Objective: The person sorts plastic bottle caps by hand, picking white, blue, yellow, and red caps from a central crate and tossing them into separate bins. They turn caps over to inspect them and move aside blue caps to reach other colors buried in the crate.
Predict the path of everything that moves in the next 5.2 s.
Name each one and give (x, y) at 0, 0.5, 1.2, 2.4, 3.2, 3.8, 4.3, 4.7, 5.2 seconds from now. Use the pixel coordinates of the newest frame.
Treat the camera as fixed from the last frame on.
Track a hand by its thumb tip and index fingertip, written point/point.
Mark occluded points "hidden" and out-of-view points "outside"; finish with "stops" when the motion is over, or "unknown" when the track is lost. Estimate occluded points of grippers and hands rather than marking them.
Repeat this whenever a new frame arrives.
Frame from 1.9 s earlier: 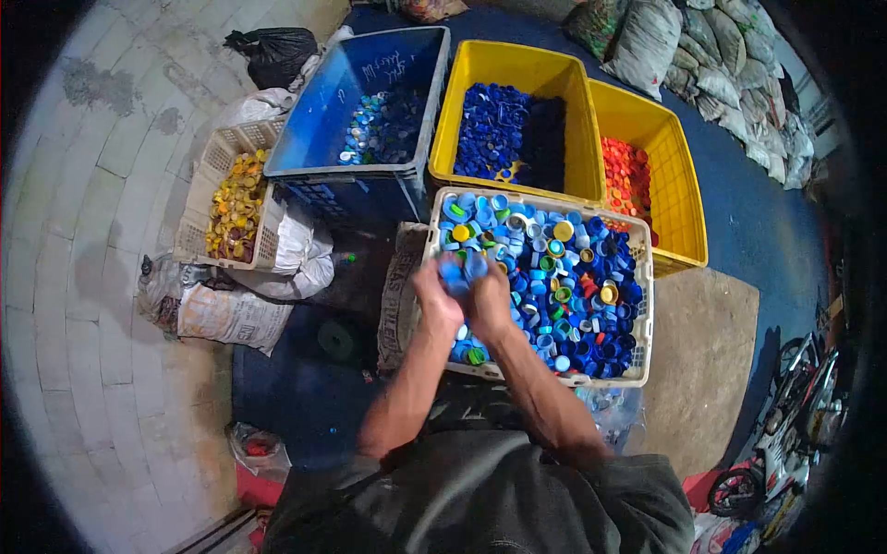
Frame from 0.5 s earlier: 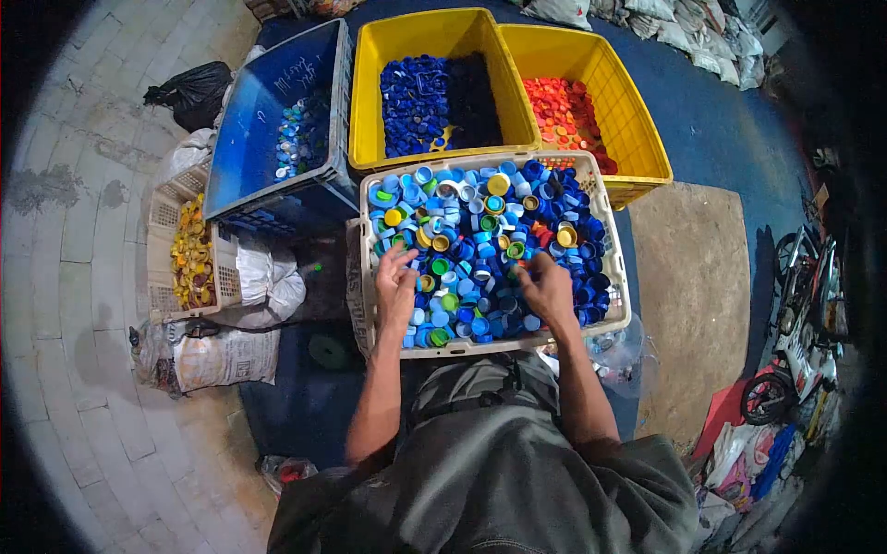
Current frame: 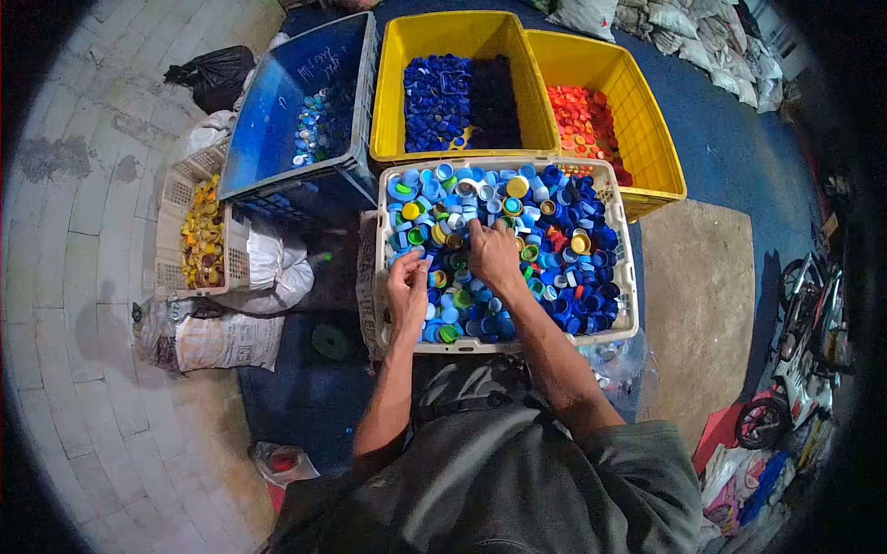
handful of dark blue caps: hidden hidden (428, 238) hidden (446, 289) (459, 288) (471, 288) (455, 286) (461, 278)
handful of dark blue caps: hidden hidden hidden (548, 284) (559, 297) (568, 308) (571, 303) (573, 299) (575, 294)
left hand: (426, 264)/(420, 254) (457, 252)/(461, 229) (426, 236)/(425, 222) (438, 302)/(425, 273) (444, 259)/(446, 271) (515, 272)/(491, 263) (476, 254)/(493, 252) (449, 259)/(461, 261) (498, 272)/(489, 261)
right hand: (476, 245)/(476, 231) (524, 257)/(529, 250) (495, 272)/(495, 255) (559, 268)/(554, 261) (537, 283)/(536, 280) (587, 291)/(566, 289) (515, 282)/(524, 276) (507, 266)/(516, 269) (586, 276)/(582, 277)

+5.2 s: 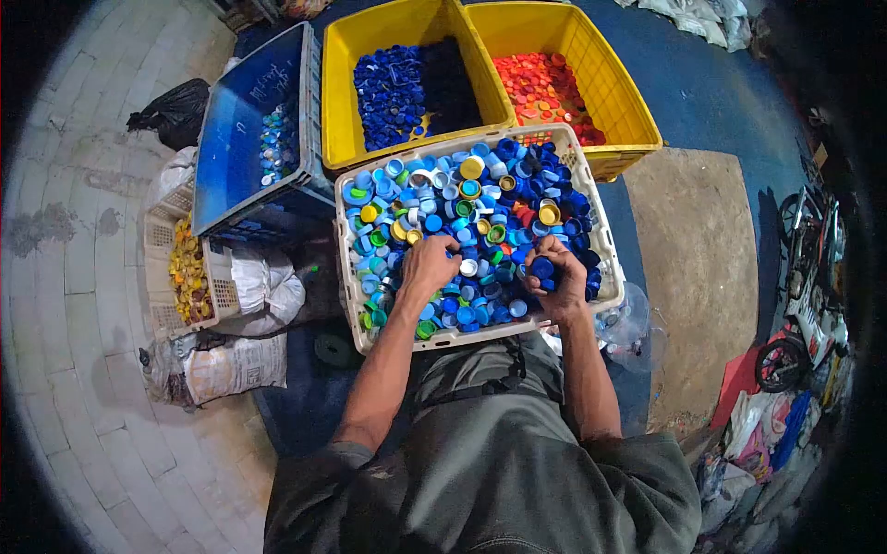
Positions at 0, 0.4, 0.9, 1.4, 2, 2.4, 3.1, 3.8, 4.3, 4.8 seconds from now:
handful of dark blue caps: (419, 274) (422, 266) (426, 257) (420, 250) (385, 129) hidden hidden hidden hidden hidden
handful of dark blue caps: (543, 271) (530, 277) (497, 257) (479, 257) (429, 125) hidden hidden hidden hidden hidden
left hand: (463, 260)/(453, 249) (480, 260)/(460, 256) (410, 235)/(435, 221) (389, 233)/(415, 227) (335, 131)/(386, 135) (356, 190)/(360, 182) (422, 200)/(398, 199) (420, 191)/(408, 169) (437, 227)/(426, 210) (473, 320)/(465, 314)
right hand: (551, 251)/(548, 252) (534, 257)/(528, 254) (523, 256)/(499, 230) (484, 273)/(480, 233) (438, 158)/(449, 161) (526, 200)/(529, 172) (473, 193)/(500, 171) (498, 150)/(527, 136) (462, 227)/(469, 202) (544, 314)/(552, 309)

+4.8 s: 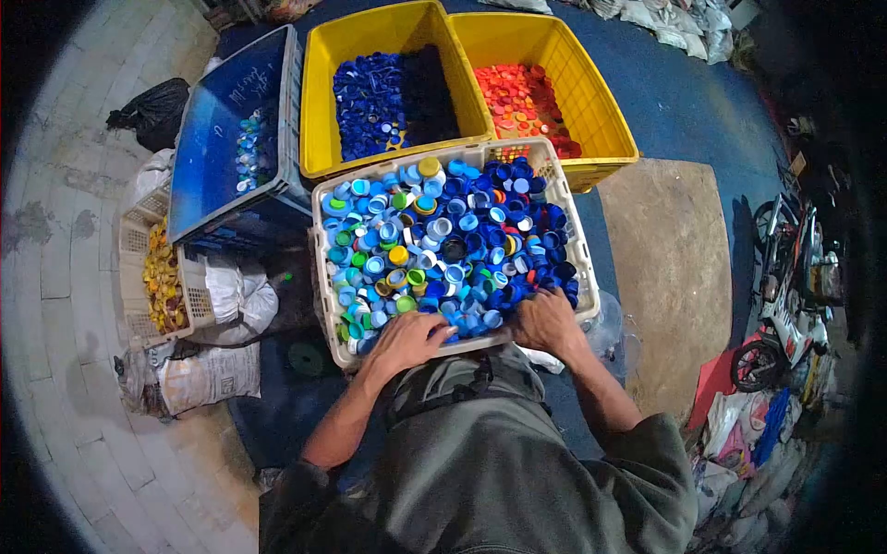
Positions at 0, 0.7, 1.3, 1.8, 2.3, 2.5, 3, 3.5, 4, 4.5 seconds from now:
handful of dark blue caps: hidden hidden hidden hidden (385, 269) (390, 251) (391, 263) (392, 278) (394, 277) (405, 273)
large black cap: (453, 251) (453, 251) hidden hidden hidden hidden hidden (407, 250) (473, 246) (530, 246)
left hand: (451, 332)/(443, 327) (467, 315)/(458, 298) (399, 276)/(390, 260) (421, 249)/(414, 224) (376, 259)/(378, 251) (419, 243)/(408, 235) (441, 237)/(426, 221) (386, 242)/(409, 245) (381, 247)/(396, 254) (441, 284)/(420, 254)
right hand: (521, 326)/(529, 320) (501, 270)/(531, 259) (457, 274)/(454, 227) (481, 247)/(482, 227) (442, 226)/(445, 201) (459, 207)/(467, 185) (511, 246)/(504, 231) (426, 274)/(432, 226) (461, 260)/(465, 237) (524, 246)/(516, 243)

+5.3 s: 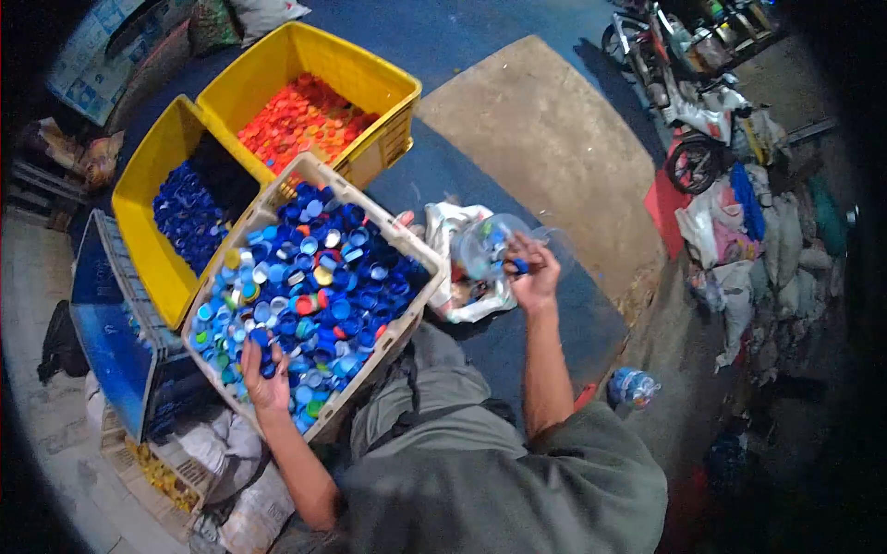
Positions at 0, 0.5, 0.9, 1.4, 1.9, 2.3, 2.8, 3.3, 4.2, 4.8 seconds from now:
handful of dark blue caps: (263, 353) (263, 367) (272, 361) (262, 371) (264, 373) (266, 375) (269, 347) hidden hidden hidden
handful of dark blue caps: (520, 266) (383, 273) (364, 283) (344, 294) (325, 307) (311, 317) (295, 328) hidden hidden hidden
left hand: (252, 343)/(255, 331) (240, 356)/(259, 335) (250, 354)/(271, 344) (267, 350)/(274, 348) (276, 333)/(273, 342) (256, 366)/(256, 349) (242, 352)/(247, 325) (124, 316)/(154, 285) (249, 292)/(226, 281) (223, 306)/(219, 301)
right hand: (537, 243)/(517, 234) (374, 242)/(374, 258) (286, 365)/(276, 341) (346, 283)/(330, 283) (333, 318)/(334, 300) (321, 325)/(322, 302) (298, 323)/(280, 301) (205, 212)/(210, 210) (294, 276)/(296, 259) (299, 296)/(292, 283)

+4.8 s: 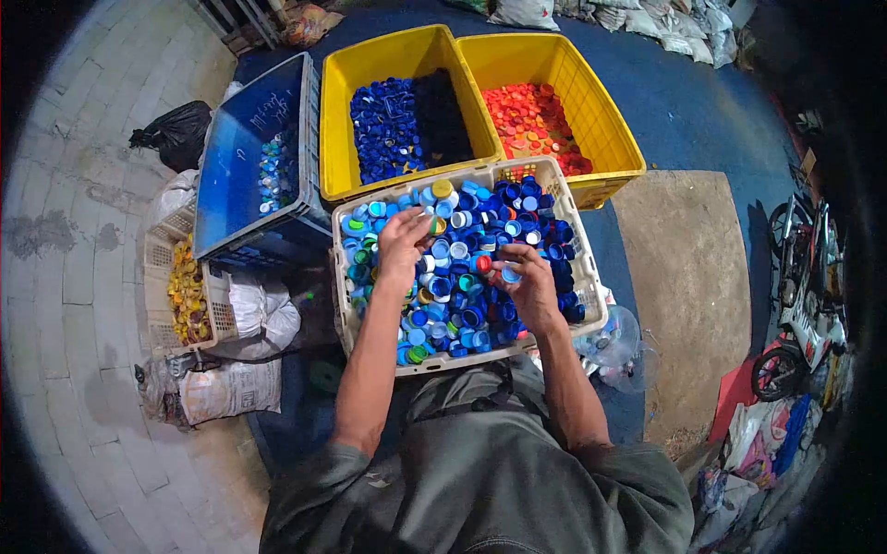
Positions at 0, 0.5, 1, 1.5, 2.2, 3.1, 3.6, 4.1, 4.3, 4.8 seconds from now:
handful of light blue caps: hidden hidden (372, 296) hidden hidden hidden (386, 247) (378, 281) (347, 275) hidden
handful of light blue caps: (510, 274) (501, 277) (491, 281) (482, 284) hidden (461, 236) (472, 272) (407, 276) (367, 267) hidden
left hand: (428, 219)/(421, 212) (391, 280)/(395, 272) (358, 271)/(370, 273) (414, 204)/(397, 210) (368, 224)/(370, 234) (393, 260)/(380, 243) (379, 240)/(389, 233) (352, 276)/(368, 264) (321, 266)/(337, 256) (226, 251)/(256, 231)
right hand: (509, 262)/(504, 248) (452, 288)/(455, 263) (451, 217)/(453, 210) (489, 267)/(483, 264) (448, 236)/(450, 243) (449, 210)/(451, 223) (473, 254)/(458, 250) (408, 292)/(399, 259) (362, 277)/(355, 257) (347, 267)/(339, 251)

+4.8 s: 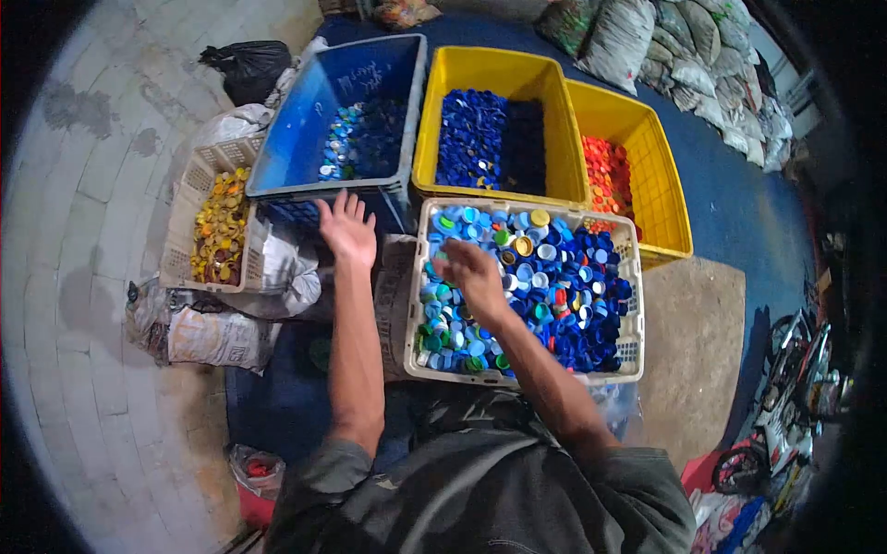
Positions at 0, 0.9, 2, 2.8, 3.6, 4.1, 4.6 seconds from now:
yellow bottle cap: hidden (478, 303) hidden (454, 300) (478, 306) (512, 313) (453, 312)
golden yellow bottle cap: hidden hidden (549, 278) (545, 313) (520, 318) (529, 322) (479, 313)
left hand: (314, 200)/(344, 192) (483, 318)/(473, 282) (457, 288)/(457, 275) (445, 283)/(464, 276) (466, 294)/(477, 289) (503, 304)/(512, 293) (437, 311)/(446, 296)
right hand: (451, 263)/(446, 245) (538, 325)/(536, 311) (566, 267)/(547, 261) (550, 290)/(538, 285) (522, 331)/(518, 300) (530, 327)/(529, 308) (481, 323)/(475, 302)

